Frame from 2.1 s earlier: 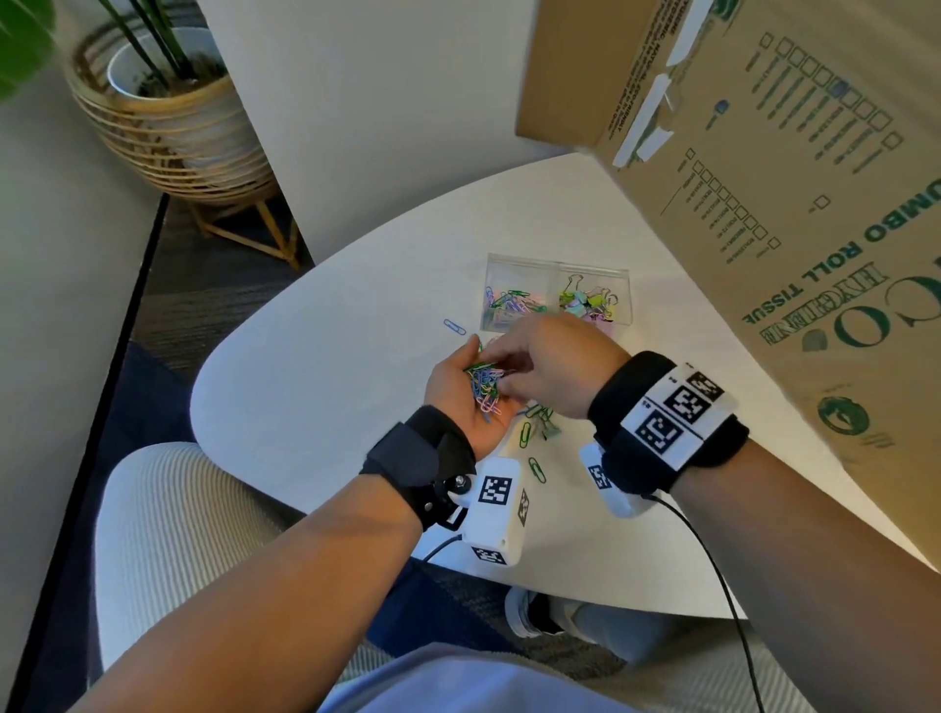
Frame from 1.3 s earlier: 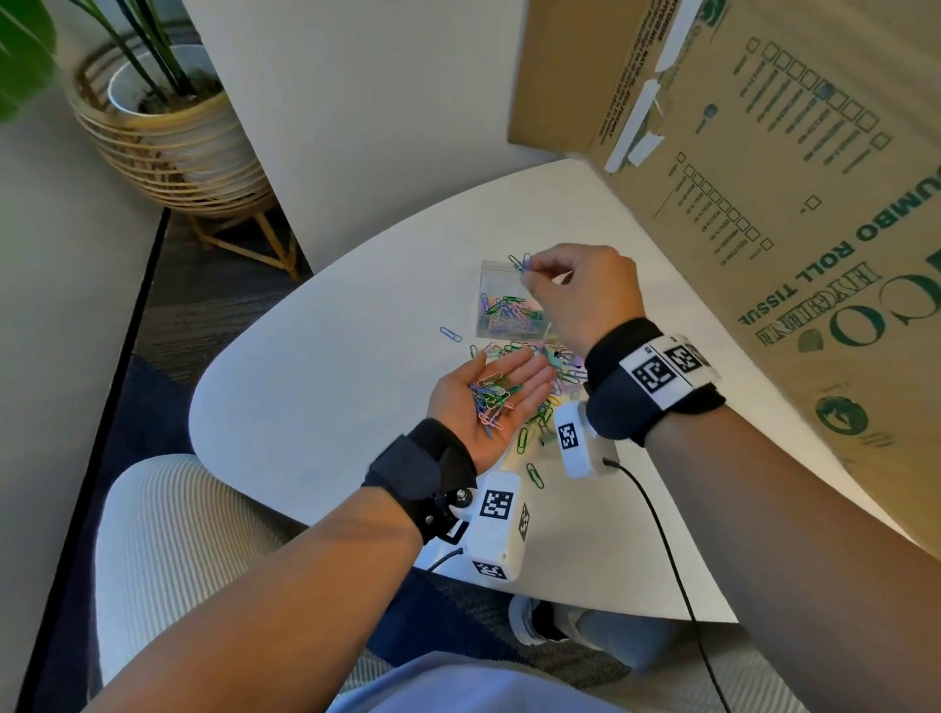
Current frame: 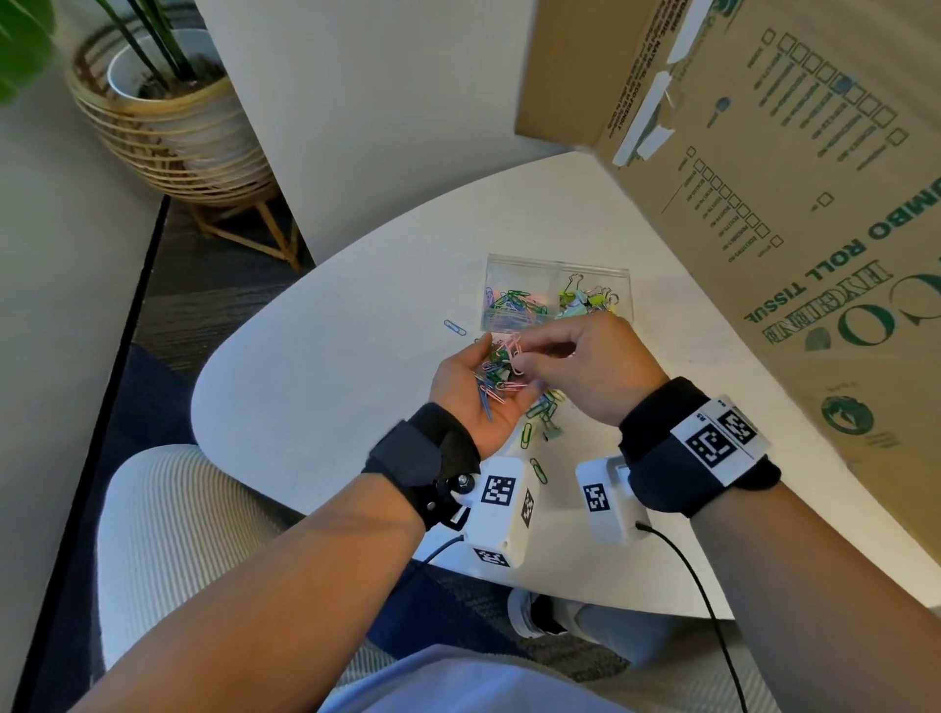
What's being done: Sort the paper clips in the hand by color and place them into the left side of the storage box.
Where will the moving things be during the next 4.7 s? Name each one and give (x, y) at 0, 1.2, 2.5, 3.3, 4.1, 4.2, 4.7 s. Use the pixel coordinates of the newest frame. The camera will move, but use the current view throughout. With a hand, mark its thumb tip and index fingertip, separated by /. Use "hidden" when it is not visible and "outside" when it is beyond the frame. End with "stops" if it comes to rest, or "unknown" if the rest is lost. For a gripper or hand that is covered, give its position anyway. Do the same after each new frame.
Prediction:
bunch of colored paper clips: (496, 376) (493, 378) (494, 379) (493, 390) (486, 381) (484, 383) (476, 383)
right hand: (517, 360)/(509, 347) (500, 383)/(501, 370) (535, 335)/(543, 326) (502, 396)/(499, 363) (503, 365)/(498, 349) (512, 344)/(510, 327) (515, 280)/(524, 264)

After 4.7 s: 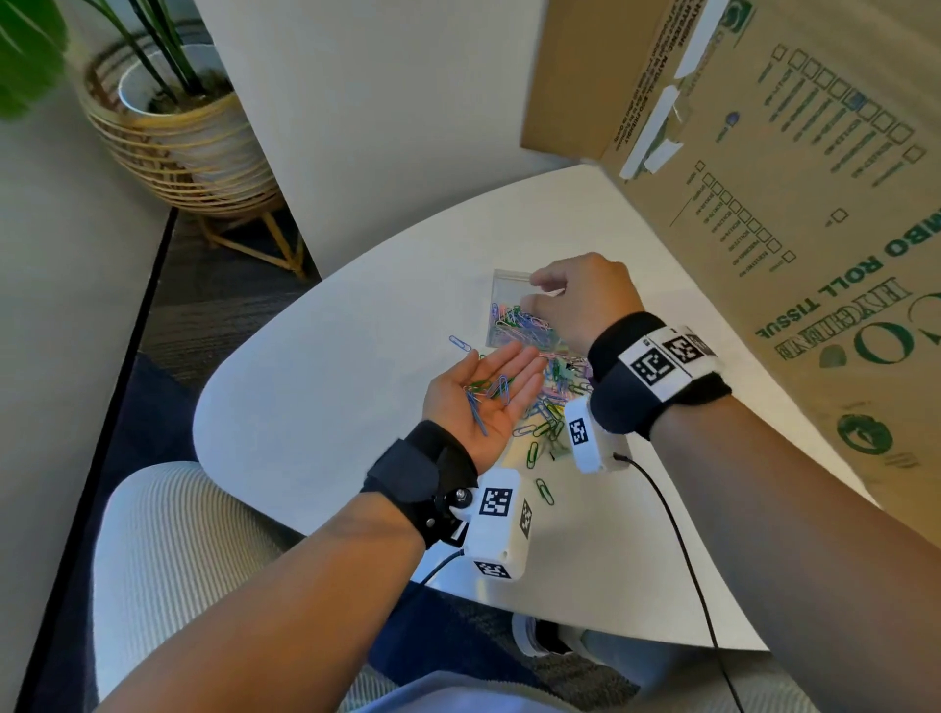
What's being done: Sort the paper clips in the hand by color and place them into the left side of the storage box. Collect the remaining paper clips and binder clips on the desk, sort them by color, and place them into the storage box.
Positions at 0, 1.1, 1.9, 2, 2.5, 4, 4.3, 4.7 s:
pile of mixed paper clips and binder clips: (559, 391) (559, 391) (559, 391) (559, 391) (559, 391) (563, 395) (548, 403) (548, 409)
left hand: (483, 357)/(526, 355) (494, 360)/(524, 355) (471, 358)/(507, 358) (473, 360)/(512, 362) (475, 356)/(511, 360) (529, 427)/(535, 384) (499, 393)/(492, 351) (522, 422)/(530, 383)
right hand: (523, 295)/(532, 279) (501, 417)/(484, 408) (503, 341)/(504, 321) (519, 304)/(523, 289) (497, 379)/(482, 377) (573, 396)/(571, 356) (570, 394)/(556, 357) (557, 389)/(538, 358)

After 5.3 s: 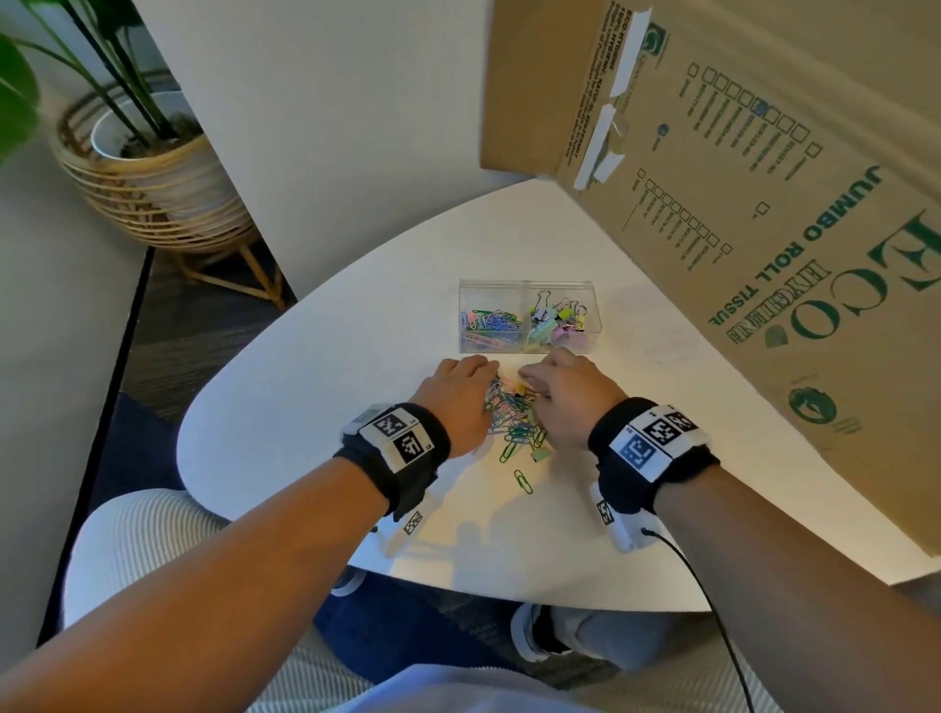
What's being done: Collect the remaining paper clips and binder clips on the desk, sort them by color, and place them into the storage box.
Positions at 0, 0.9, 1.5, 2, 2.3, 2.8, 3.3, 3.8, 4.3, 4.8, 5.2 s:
pile of mixed paper clips and binder clips: (512, 407) (511, 413) (511, 390) (494, 373) (491, 382) (469, 385) (426, 402) (407, 404) (409, 408) (442, 410) (468, 400)
left hand: (487, 405)/(495, 358) (488, 428)/(498, 378) (490, 404)/(516, 375) (476, 371)/(485, 346) (472, 339)/(524, 348) (466, 348)/(502, 344) (425, 367)/(459, 365) (408, 369)/(441, 365) (409, 373)/(443, 369) (441, 375)/(474, 374) (468, 366)/(502, 360)
right hand: (530, 399)/(519, 370) (520, 461)/(530, 378) (498, 401)/(498, 383) (513, 382)/(517, 364) (476, 395)/(465, 373) (478, 340)/(479, 299) (483, 459)/(519, 369) (471, 438)/(489, 367) (492, 406)/(488, 398) (491, 361)/(488, 348) (471, 356)/(462, 363)

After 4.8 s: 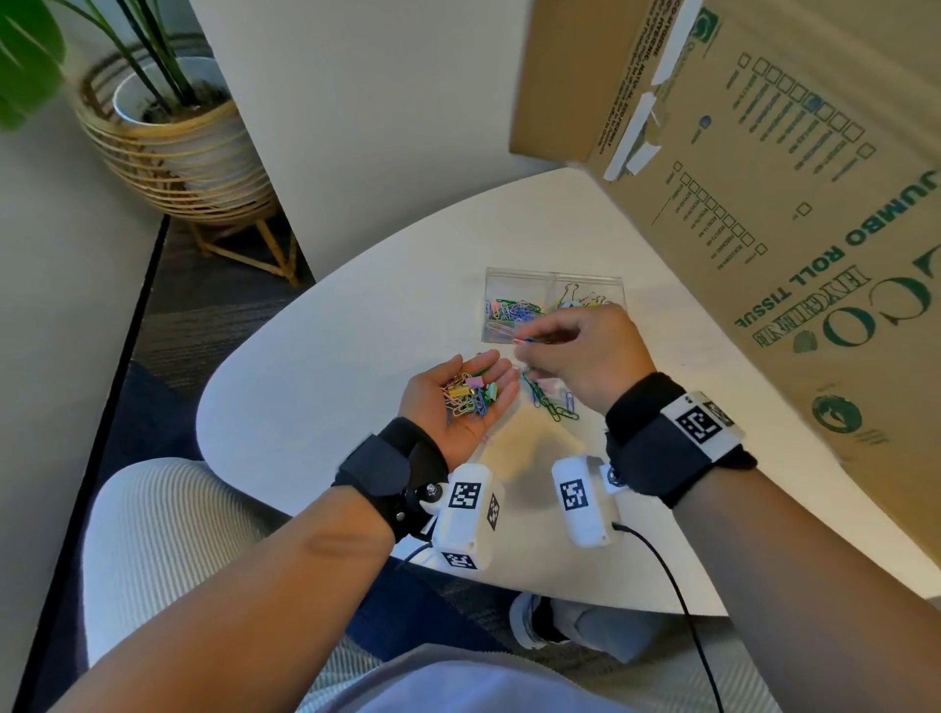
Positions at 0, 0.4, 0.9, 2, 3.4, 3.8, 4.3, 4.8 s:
pile of mixed paper clips and binder clips: (469, 395) (495, 387) (493, 384) (493, 379) (492, 381) (493, 383) (504, 389) (500, 399)
pale green binder clip: (490, 391) hidden hidden hidden (521, 370) (569, 321) hidden hidden
left hand: (464, 361)/(497, 361) (492, 353)/(526, 349) (493, 345)/(529, 339) (491, 339)/(522, 334) (485, 342)/(521, 336) (493, 347)/(529, 347) (509, 353)/(541, 354) (505, 363)/(536, 362)
right hand: (518, 349)/(516, 336) (500, 343)/(489, 350) (493, 381)/(481, 366) (528, 328)/(514, 305) (517, 383)/(534, 372) (574, 306)/(595, 305) (517, 357)/(519, 364) (505, 383)/(514, 384)

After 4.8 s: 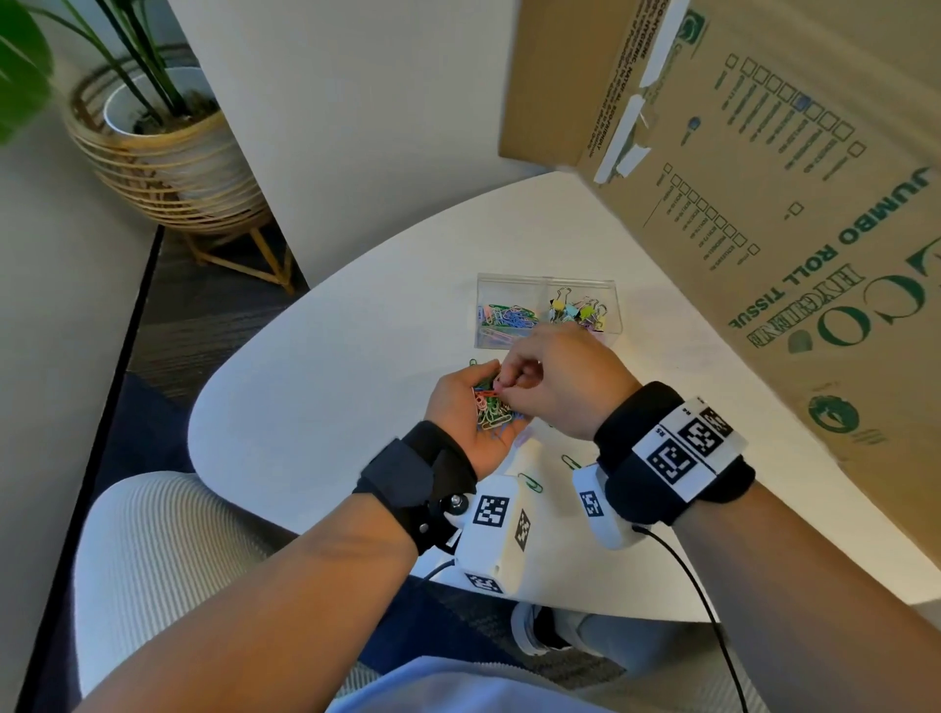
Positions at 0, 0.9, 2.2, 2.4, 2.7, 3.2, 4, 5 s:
pile of mixed paper clips and binder clips: (494, 406) (493, 391) (477, 392) (479, 393) (465, 398) (465, 392) (480, 398) (482, 400)
left hand: (499, 369)/(529, 369) (494, 355)/(529, 354) (474, 349)/(514, 346) (471, 353)/(514, 349) (464, 362)/(505, 358) (463, 355)/(502, 350) (473, 359)/(511, 354) (470, 363)/(509, 358)
right hand: (498, 391)/(507, 391) (529, 334)/(523, 324) (484, 373)/(471, 376) (494, 371)/(485, 358) (518, 276)/(516, 266) (492, 330)/(476, 322) (506, 323)/(502, 307) (496, 403)/(479, 385)

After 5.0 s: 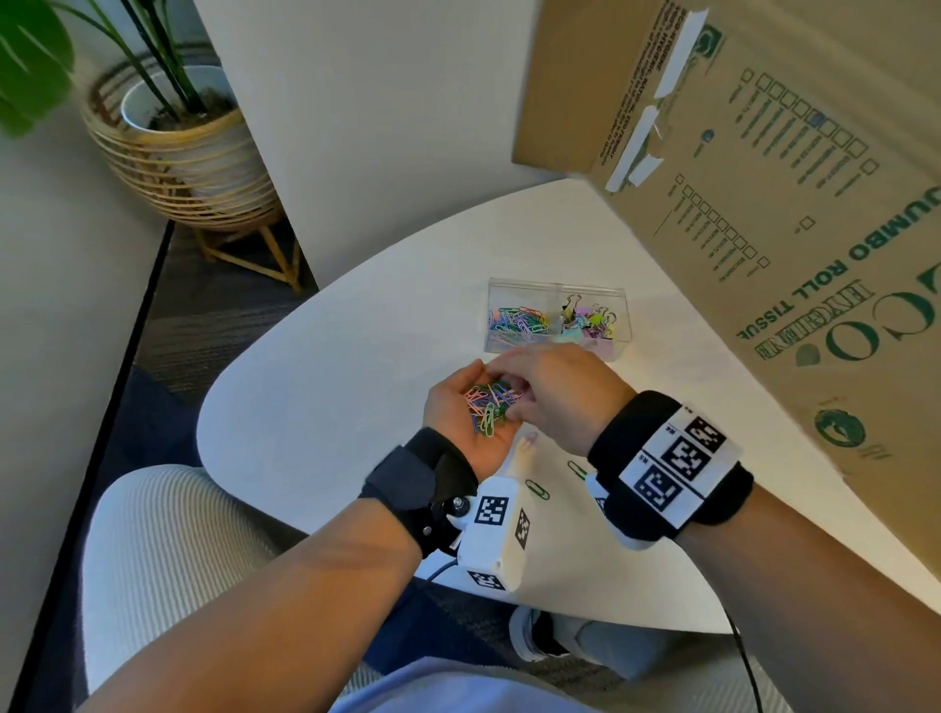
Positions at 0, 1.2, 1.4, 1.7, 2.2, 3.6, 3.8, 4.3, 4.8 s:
pile of mixed paper clips and binder clips: (490, 404) (491, 412) (486, 409) (489, 396) (483, 391) (475, 402) (483, 387) (494, 392) (507, 392)
left hand: (479, 367)/(518, 362) (489, 372)/(529, 370) (486, 368)/(525, 366) (476, 351)/(523, 345) (477, 348)/(526, 343) (473, 362)/(508, 362) (471, 352)/(515, 349) (488, 353)/(524, 348) (497, 358)/(529, 362)
right hand: (505, 407)/(488, 389) (530, 300)/(531, 283) (528, 315)/(523, 303) (500, 412)/(470, 367) (487, 387)/(472, 386) (487, 396)/(479, 391) (505, 370)/(491, 372) (528, 363)/(498, 344) (526, 370)/(523, 374)

